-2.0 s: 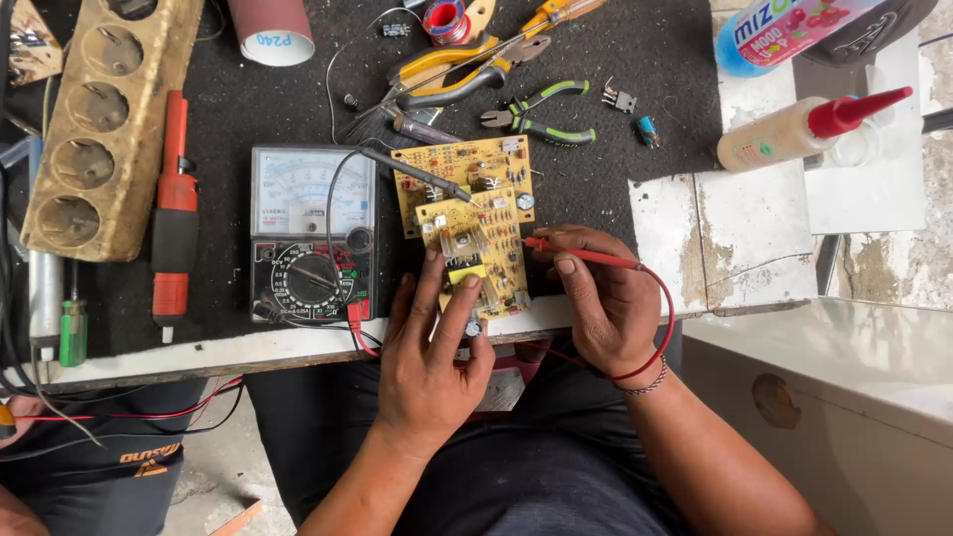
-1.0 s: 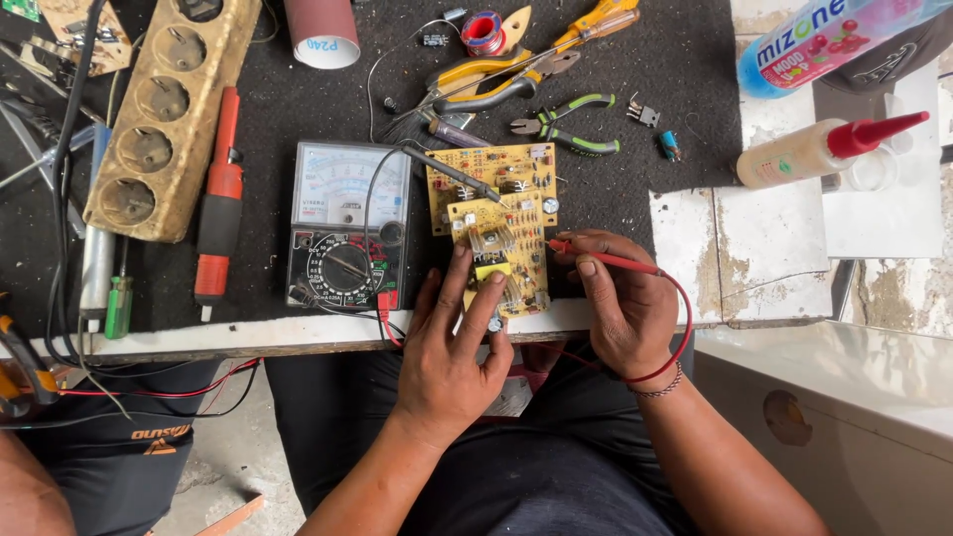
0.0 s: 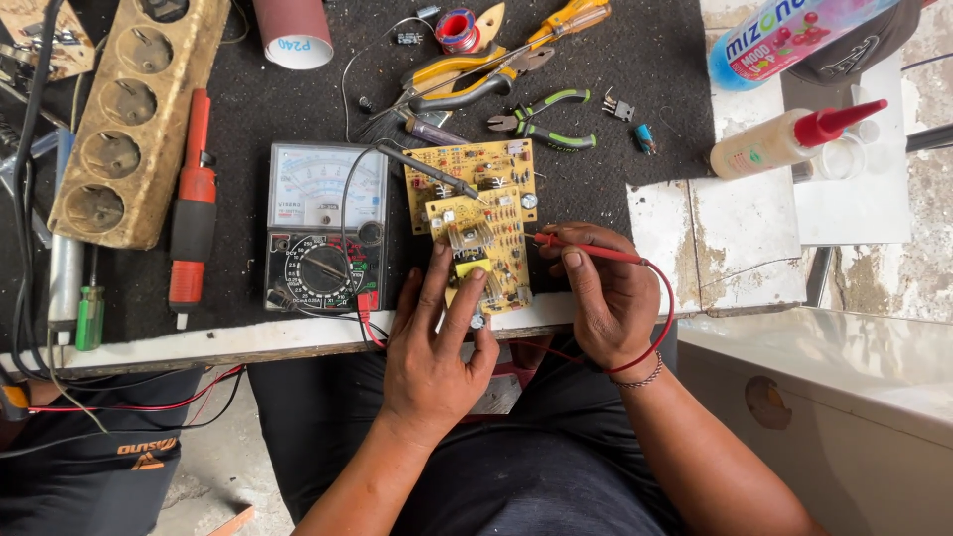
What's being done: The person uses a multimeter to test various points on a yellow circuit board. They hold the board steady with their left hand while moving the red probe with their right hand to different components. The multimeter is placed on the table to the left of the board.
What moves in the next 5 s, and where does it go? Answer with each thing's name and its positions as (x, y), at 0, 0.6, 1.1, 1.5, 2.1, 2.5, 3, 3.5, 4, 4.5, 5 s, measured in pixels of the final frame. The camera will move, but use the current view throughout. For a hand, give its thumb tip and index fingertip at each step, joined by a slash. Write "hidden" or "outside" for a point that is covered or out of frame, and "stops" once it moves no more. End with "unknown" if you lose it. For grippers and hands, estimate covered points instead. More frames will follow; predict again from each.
red multimeter probe: (590, 250) (588, 250) (587, 249) (586, 250) (595, 257) (585, 263) (566, 285) (531, 305) (530, 301) (580, 306) (538, 299)
left hand: (478, 321)/(486, 268) (478, 320)/(486, 268) (479, 322)/(485, 269) (477, 321)/(485, 270) (477, 323)/(485, 273) (477, 326)/(483, 275) (477, 327)/(450, 268) (474, 328)/(440, 265) stops
right hand: (571, 252)/(562, 236) (569, 252)/(560, 236) (569, 252)/(560, 236) (567, 250)/(558, 237) (577, 259)/(568, 243) (573, 264)/(564, 246) (520, 311)/(539, 291) (488, 317)/(499, 314) (491, 314)/(502, 308) (568, 306)/(552, 266) (515, 303)/(512, 285)

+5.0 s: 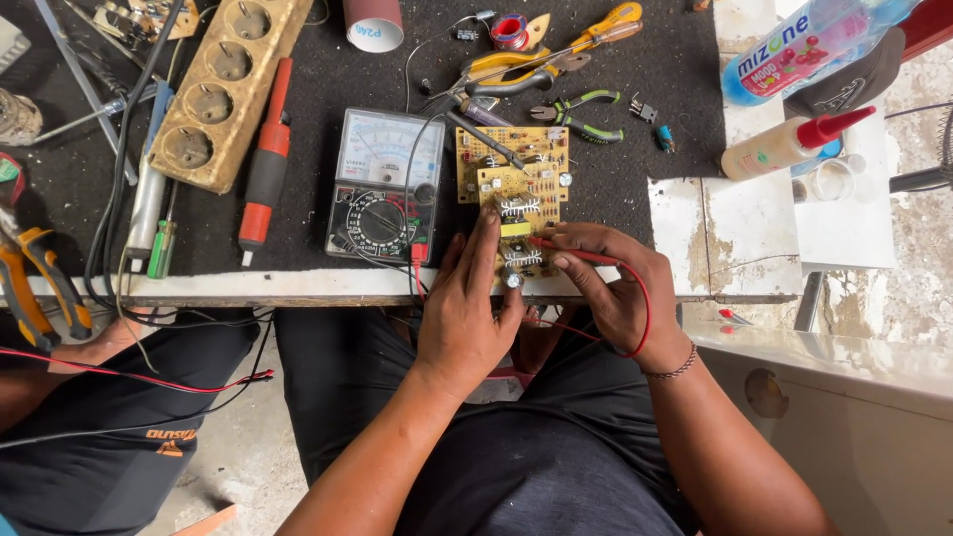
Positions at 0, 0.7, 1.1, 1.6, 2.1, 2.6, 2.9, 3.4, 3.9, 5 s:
red multimeter probe: (578, 253) (575, 244) (573, 241) (576, 242) (575, 241) (580, 244) (668, 352) (586, 466) (547, 445) (636, 257)
right hand: (557, 256)/(555, 240) (550, 246)/(546, 235) (549, 244)/(545, 235) (548, 244)/(545, 234) (549, 244)/(546, 232) (558, 252)/(555, 236) (625, 340)/(604, 348) (591, 528)/(557, 496) (539, 463)/(530, 467) (628, 254)/(612, 222)

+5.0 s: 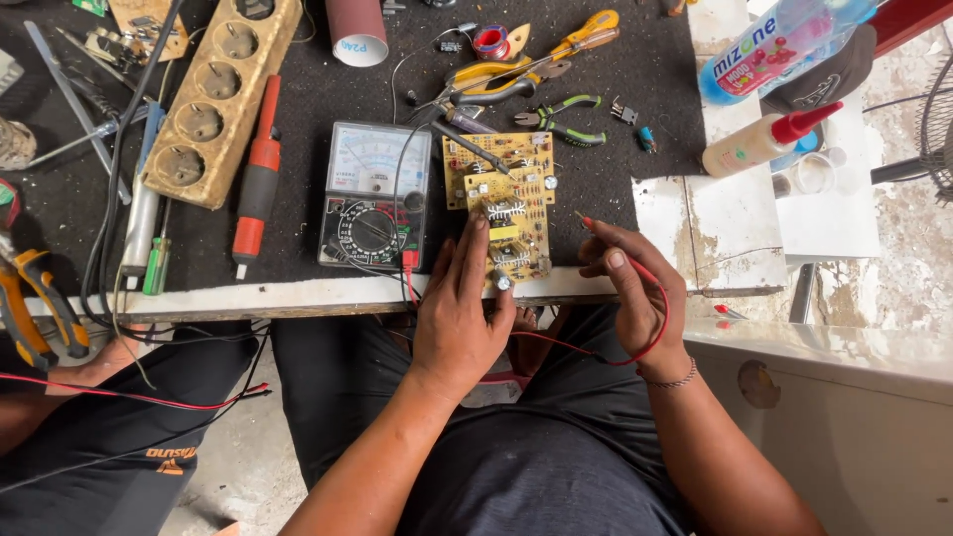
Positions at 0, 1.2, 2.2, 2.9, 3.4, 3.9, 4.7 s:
red multimeter probe: (621, 255) (598, 263) stops
right hand: (613, 252)/(596, 222) (571, 258)/(569, 242) stops

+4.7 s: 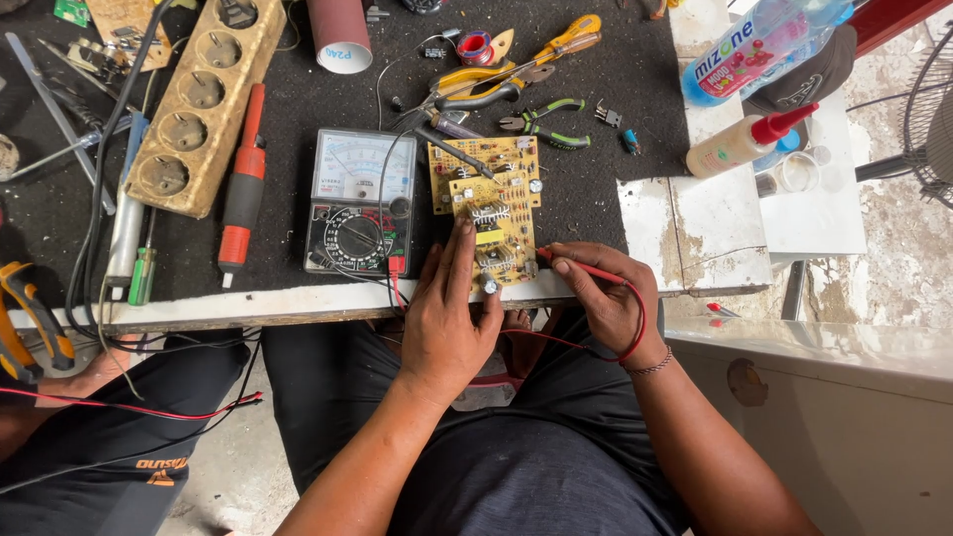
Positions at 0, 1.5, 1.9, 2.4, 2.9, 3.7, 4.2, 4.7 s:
red multimeter probe: (582, 266) (581, 267) (581, 268) (582, 267) (580, 265) (597, 253) (575, 237) (575, 240)
right hand: (554, 259)/(551, 246) (557, 262)/(553, 248) (558, 262)/(553, 249) (554, 260)/(551, 249) (555, 262)/(552, 249) (567, 249)/(554, 236) (526, 244)/(545, 236) (536, 240)/(544, 234)

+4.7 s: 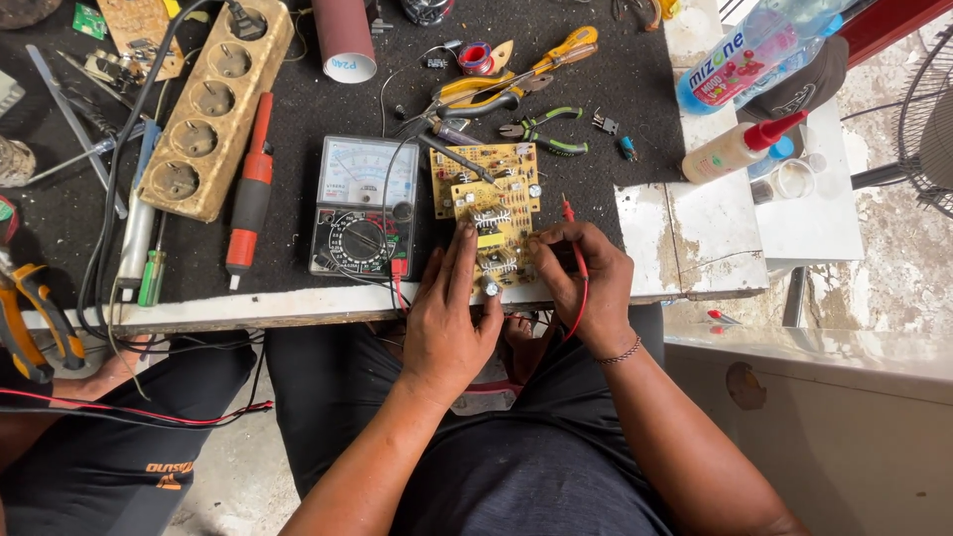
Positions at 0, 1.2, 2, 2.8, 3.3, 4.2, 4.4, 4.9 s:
red multimeter probe: (575, 243) (595, 257) (585, 265) (585, 268) (583, 269) (582, 268) (582, 269) (592, 262)
right hand: (536, 242)/(544, 237) (575, 254)/(567, 240) (562, 260)/(557, 244) (561, 264)/(556, 249) (562, 265)/(556, 250) (562, 266)/(556, 251) (562, 267)/(556, 252) (574, 257)/(567, 238)

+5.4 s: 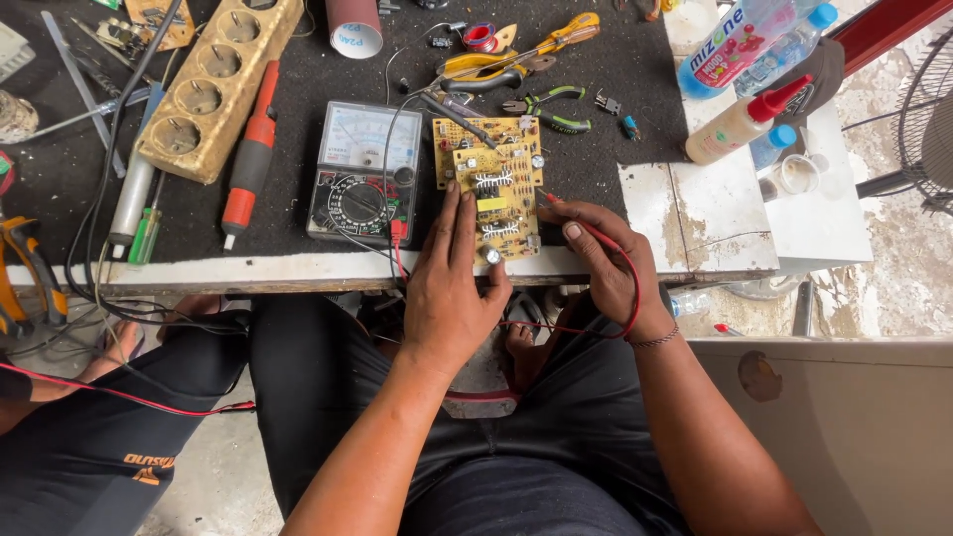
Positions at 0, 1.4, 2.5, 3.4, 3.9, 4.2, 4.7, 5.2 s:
red multimeter probe: (585, 225) (610, 211) (588, 210) (587, 217) (589, 205) (589, 205) (587, 206) (596, 198)
right hand: (569, 220)/(555, 202) (593, 212)/(587, 180) (570, 206)/(559, 202) (561, 214)/(553, 205) (575, 200)/(562, 189) (569, 201)/(559, 188) (570, 201)/(559, 190) (573, 202)/(567, 184)

